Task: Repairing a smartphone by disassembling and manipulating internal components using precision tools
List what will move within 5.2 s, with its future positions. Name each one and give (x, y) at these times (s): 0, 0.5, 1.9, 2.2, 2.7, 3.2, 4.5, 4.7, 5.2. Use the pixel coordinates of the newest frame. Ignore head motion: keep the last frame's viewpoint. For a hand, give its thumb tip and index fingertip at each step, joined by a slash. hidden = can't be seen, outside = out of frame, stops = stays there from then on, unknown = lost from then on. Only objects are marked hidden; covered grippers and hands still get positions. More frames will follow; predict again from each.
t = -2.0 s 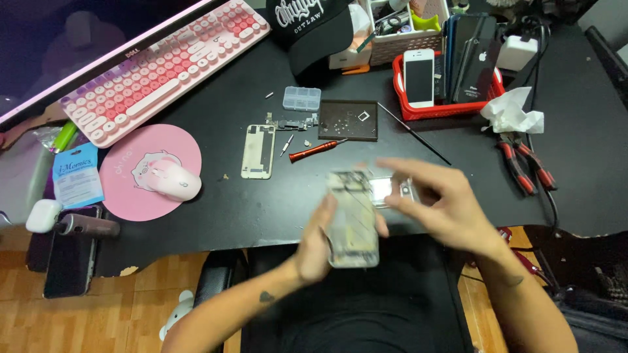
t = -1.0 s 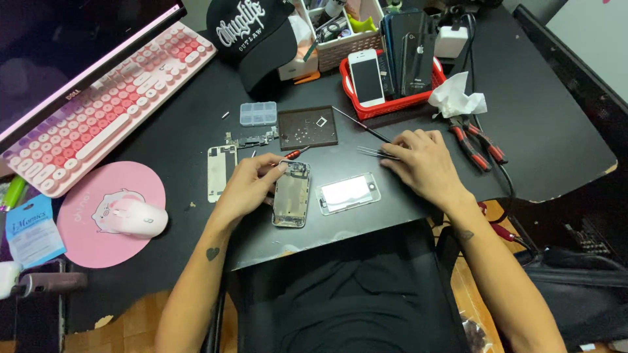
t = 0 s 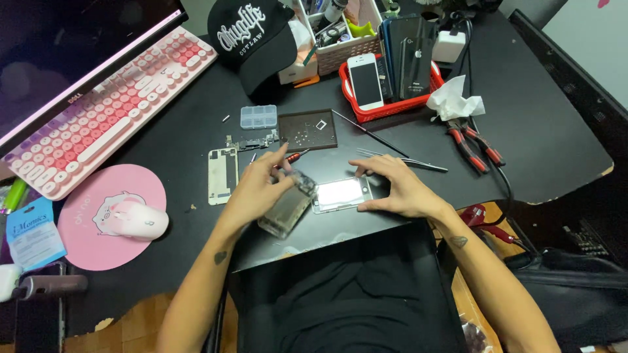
metal smartphone chassis: (287, 206) (289, 184) (338, 186) (345, 187) (341, 188) stops
white phone screen panel: (342, 194) (339, 192) (334, 203) (334, 207) (336, 206) hidden hidden hidden hidden
left hand: (294, 182)/(289, 149) (280, 161)/(285, 140) (323, 214)/(317, 141) (326, 234)/(322, 144) (323, 219)/(323, 172) (314, 216)/(314, 178) (312, 220)/(313, 183) stops
right hand: (358, 212)/(350, 163) (348, 218)/(349, 174) (346, 209)/(341, 172) (352, 208)/(344, 175) (350, 208)/(342, 169) (350, 208)/(346, 158) (348, 212)/(343, 168) stops

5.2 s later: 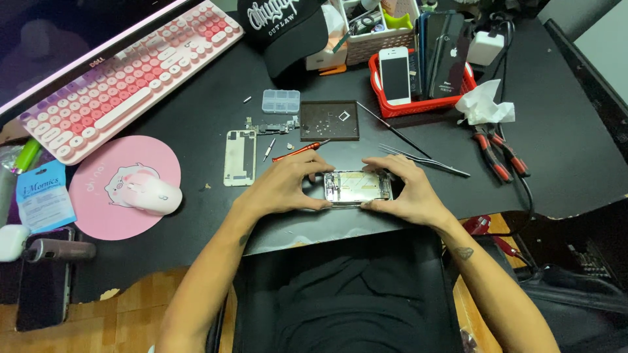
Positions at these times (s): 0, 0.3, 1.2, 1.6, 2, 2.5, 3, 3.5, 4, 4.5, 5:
left hand: (328, 209)/(332, 175) (327, 211)/(331, 176) (344, 224)/(344, 167) (353, 214)/(358, 165) (357, 213)/(362, 170) (346, 216)/(354, 158) (343, 216)/(356, 159) (354, 220)/(358, 164) (353, 217)/(355, 163) (347, 204)/(351, 164) (351, 204)/(349, 165)
right hand: (364, 207)/(363, 162) (365, 207)/(362, 163) (365, 212)/(361, 164) (366, 212)/(362, 163) (366, 213)/(364, 163) (367, 213)/(364, 167) (369, 212)/(362, 175) (372, 215)/(361, 177) (376, 215)/(368, 177) (373, 213)/(372, 162) (394, 194)/(388, 160)

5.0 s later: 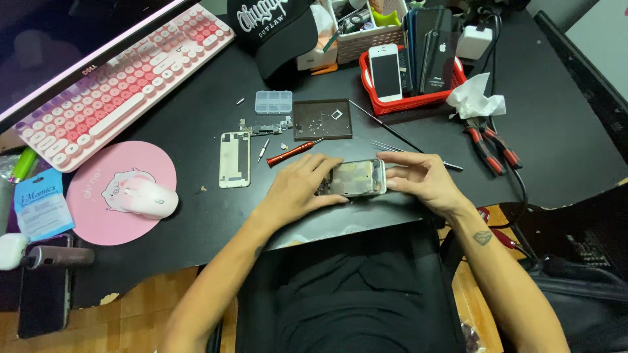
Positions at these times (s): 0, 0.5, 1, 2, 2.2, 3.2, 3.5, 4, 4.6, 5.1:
metal smartphone chassis: (353, 178) (358, 181) (357, 186) (353, 192) (352, 193) (350, 191) (350, 185) (345, 176) (359, 171) (358, 173)
left hand: (346, 201)/(342, 163) (353, 216)/(356, 171) (353, 219)/(360, 173) (351, 218)/(362, 176) (352, 218)/(363, 178) (351, 203)/(358, 176) (350, 204)/(353, 172) (343, 194)/(343, 155) (325, 161)/(327, 151) (324, 162)/(323, 160)
right hand: (388, 190)/(381, 156) (363, 200)/(369, 155) (360, 201)/(370, 158) (356, 197)/(369, 158) (358, 193)/(369, 159) (355, 187)/(364, 159) (356, 186)/(364, 156) (368, 180)/(356, 158) (376, 167)/(379, 161) (374, 167)/(377, 165)

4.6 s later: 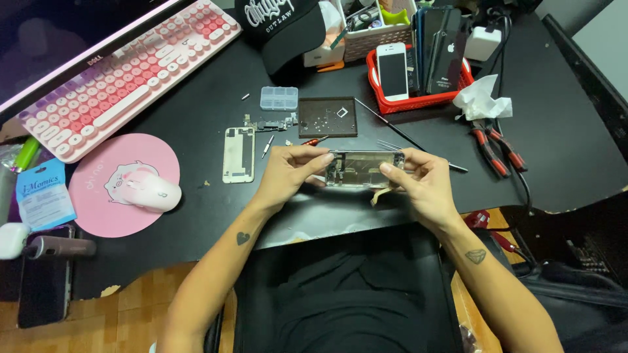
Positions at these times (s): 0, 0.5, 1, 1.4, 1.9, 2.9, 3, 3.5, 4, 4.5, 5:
metal smartphone chassis: (364, 170) (363, 171) (361, 184) (343, 204) (354, 197) (363, 184) (361, 183) (360, 180) (360, 174) (351, 179) (349, 181)
left hand: (331, 158)/(333, 148) (329, 160)/(328, 158) (335, 164)/(332, 161) (334, 166)/(333, 163) (331, 167)/(330, 175) (332, 191)/(334, 191) (331, 189)/(333, 189) (331, 183)/(331, 182) (328, 172)/(328, 171) (359, 203)/(350, 160) (349, 202)/(351, 166)
right hand: (381, 166)/(384, 161) (379, 166)/(383, 164) (366, 185)/(369, 178) (354, 201)/(352, 204) (364, 184)/(358, 192) (380, 161)/(378, 153) (381, 159)/(377, 154) (383, 159)/(379, 154) (388, 153)/(386, 151) (378, 162)/(376, 161) (375, 168)/(372, 166)

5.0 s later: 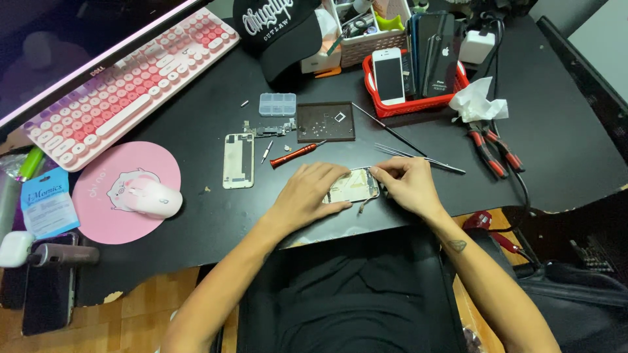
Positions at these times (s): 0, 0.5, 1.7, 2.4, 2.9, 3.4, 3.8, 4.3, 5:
red precision screwdriver: (295, 154) (295, 154) (295, 154) (295, 154) (295, 154) (308, 152) (319, 156) (364, 134) (342, 114)
left hand: (348, 206)/(350, 171) (345, 203)/(349, 170) (347, 203)/(346, 172) (347, 203)/(346, 172) (350, 206)/(347, 169) (298, 159)/(296, 161) (320, 161)/(307, 127) (316, 159)/(314, 154) (303, 164)/(311, 157)
right hand: (374, 171)/(371, 170) (375, 170)/(372, 169) (372, 173)/(370, 168) (373, 172)/(369, 167) (401, 137)/(402, 136) (387, 145)/(386, 146) (350, 183)/(339, 176) (361, 139)/(358, 132) (349, 107)/(342, 111)

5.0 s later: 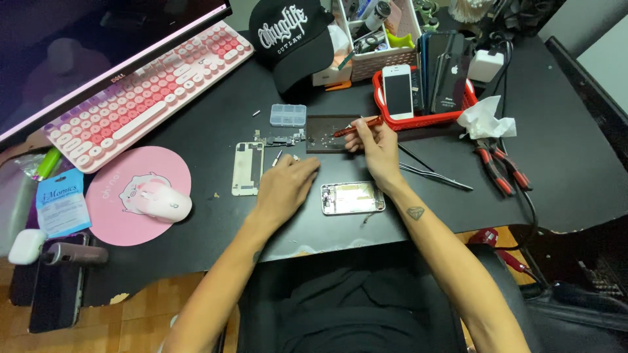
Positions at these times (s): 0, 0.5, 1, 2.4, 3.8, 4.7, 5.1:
red precision screwdriver: (354, 128) (351, 130) (351, 129) (347, 130) (347, 146) (341, 152) (339, 153)
left hand: (312, 174)/(320, 168) (313, 177)/(319, 172) (313, 176)/(319, 171) (308, 176)/(310, 173) (316, 174)/(301, 165) (277, 173)/(277, 155) (276, 199)/(275, 185)
right hand: (360, 120)/(352, 123) (354, 124)/(348, 125) (355, 123)/(350, 125) (350, 126)/(346, 125) (351, 136)/(345, 140) (340, 147)/(336, 149) (339, 147)/(335, 150)

